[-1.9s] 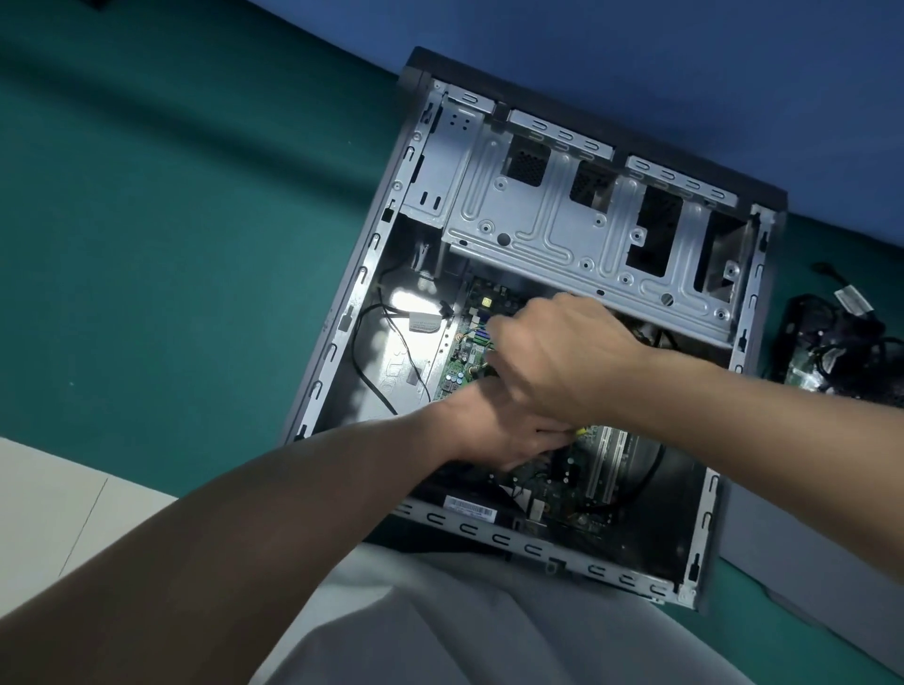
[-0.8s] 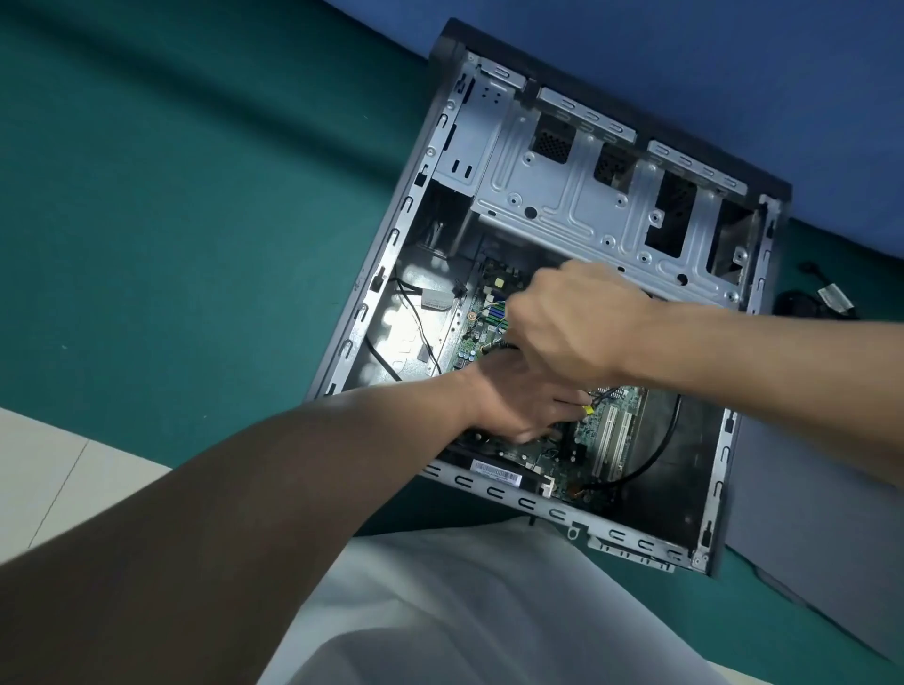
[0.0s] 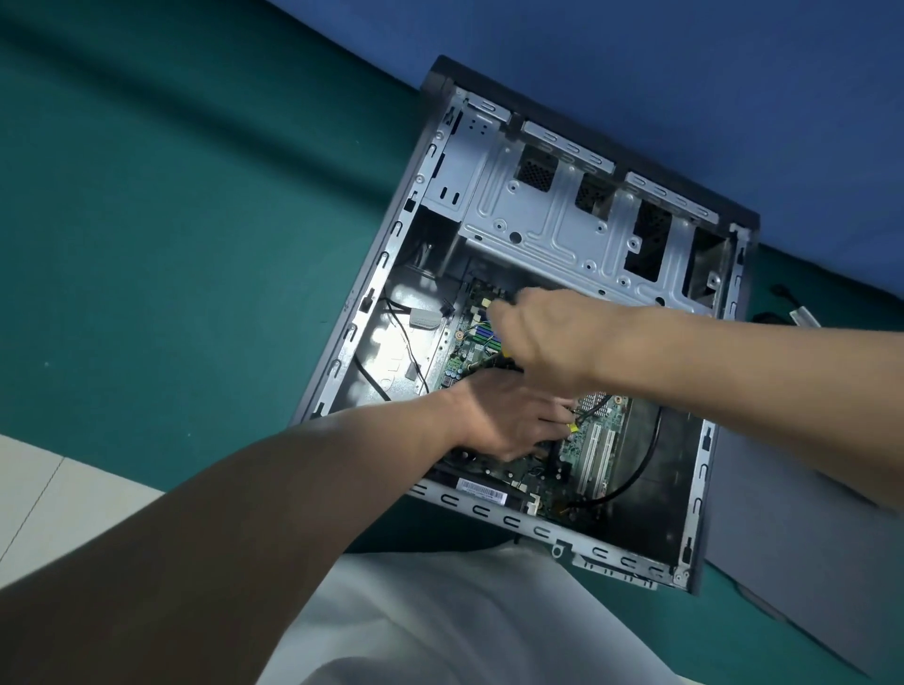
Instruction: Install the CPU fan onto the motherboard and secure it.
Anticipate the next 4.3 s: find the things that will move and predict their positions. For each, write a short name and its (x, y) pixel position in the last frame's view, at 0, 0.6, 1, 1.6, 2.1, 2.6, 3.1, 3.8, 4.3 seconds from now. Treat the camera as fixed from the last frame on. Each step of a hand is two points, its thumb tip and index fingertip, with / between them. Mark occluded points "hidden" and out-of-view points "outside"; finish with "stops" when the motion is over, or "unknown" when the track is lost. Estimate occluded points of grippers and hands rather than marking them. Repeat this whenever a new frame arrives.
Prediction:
yellow and black screwdriver: hidden (499, 325) (516, 347) hidden hidden hidden (517, 345) hidden hidden
left hand: (534, 439)/(567, 425) (525, 439)/(550, 432) (526, 457)/(552, 446) (527, 433)/(557, 428) (540, 440)/(567, 424) (538, 441)/(569, 423) (540, 444)/(567, 426) (535, 443)/(563, 425) (533, 446)/(559, 429)
right hand: (511, 340)/(516, 335) (489, 344)/(517, 336) (515, 341)/(535, 335) (485, 347)/(497, 338) (492, 331)/(494, 326) (519, 335)/(525, 330) (510, 342)/(531, 330) (488, 347)/(514, 332) (501, 348)/(532, 329)

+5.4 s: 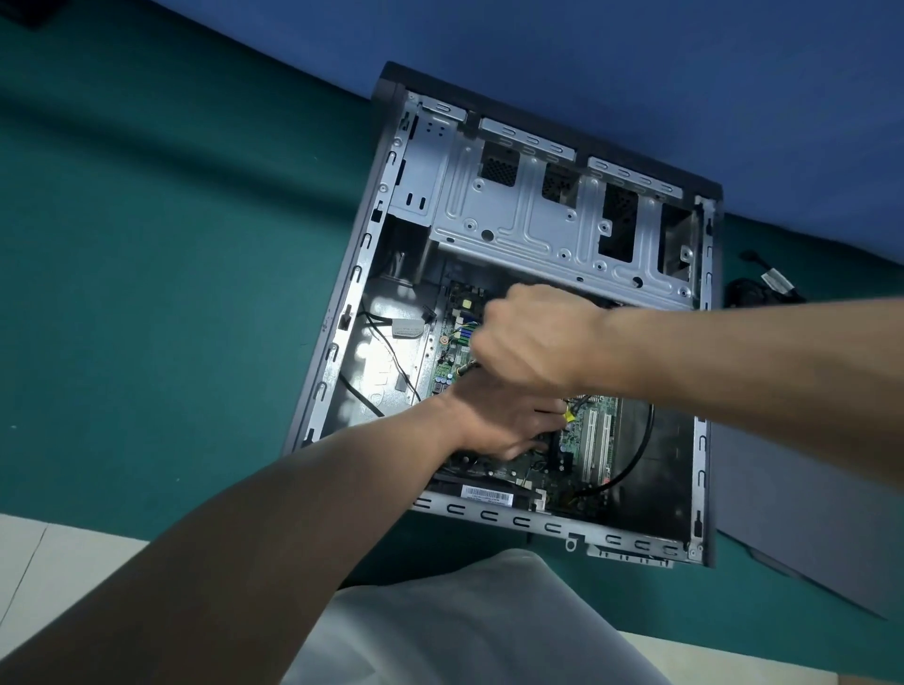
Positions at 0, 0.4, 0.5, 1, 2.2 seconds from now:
right hand: (475, 344)/(512, 359) (476, 344)/(509, 345) (487, 346)/(518, 354) (465, 348)/(492, 345) (484, 342)/(512, 354)

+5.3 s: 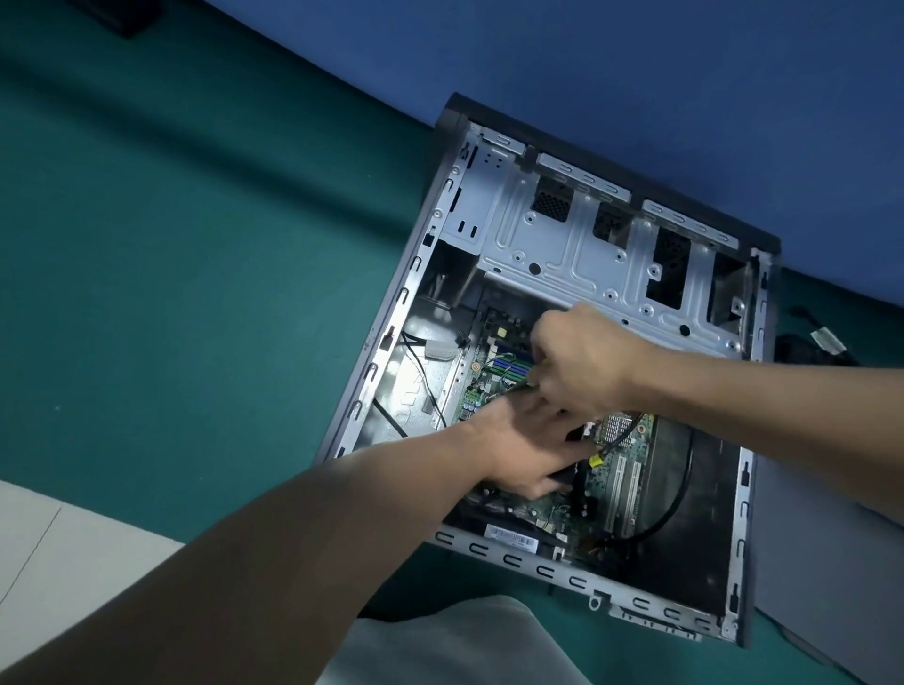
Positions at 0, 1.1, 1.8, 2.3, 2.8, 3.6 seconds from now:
left hand: (560, 475)/(577, 435) (560, 474)/(582, 436) (569, 477)/(602, 428) (551, 481)/(573, 438) (557, 478)/(588, 427) (593, 495)/(588, 435)
right hand: (536, 373)/(561, 384) (532, 363)/(543, 383) (535, 363)/(552, 383) (541, 360)/(542, 367) (544, 354)/(568, 371) (574, 355)/(605, 363)

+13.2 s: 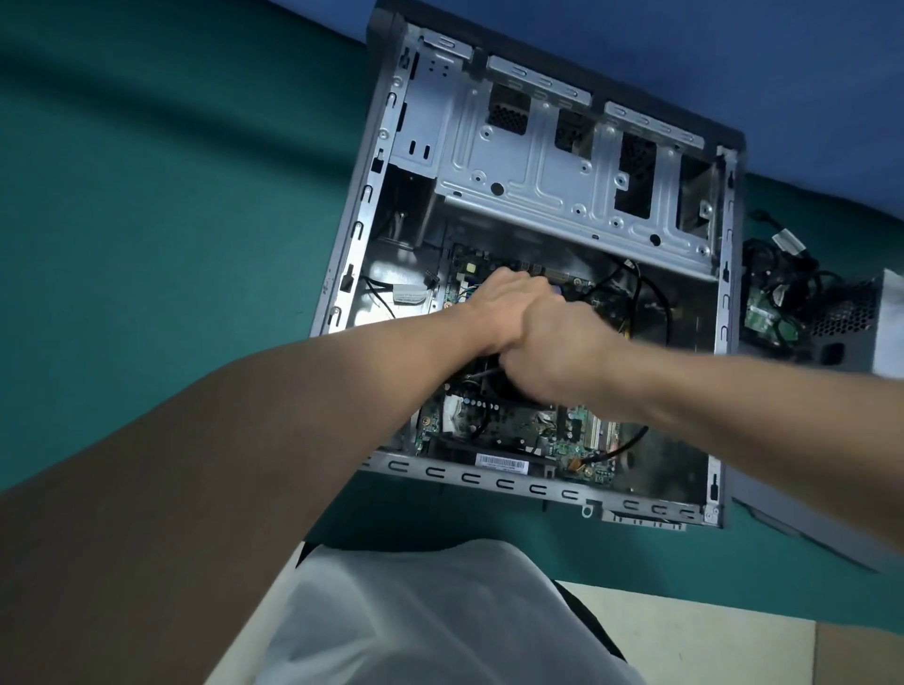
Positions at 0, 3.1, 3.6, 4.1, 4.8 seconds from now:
yellow and black screwdriver: hidden (529, 366) (519, 353) (542, 458) (528, 418)
left hand: (537, 339)/(536, 316) (539, 334)/(533, 327) (527, 330)/(526, 327) (552, 326)/(536, 325) (594, 333)/(529, 332)

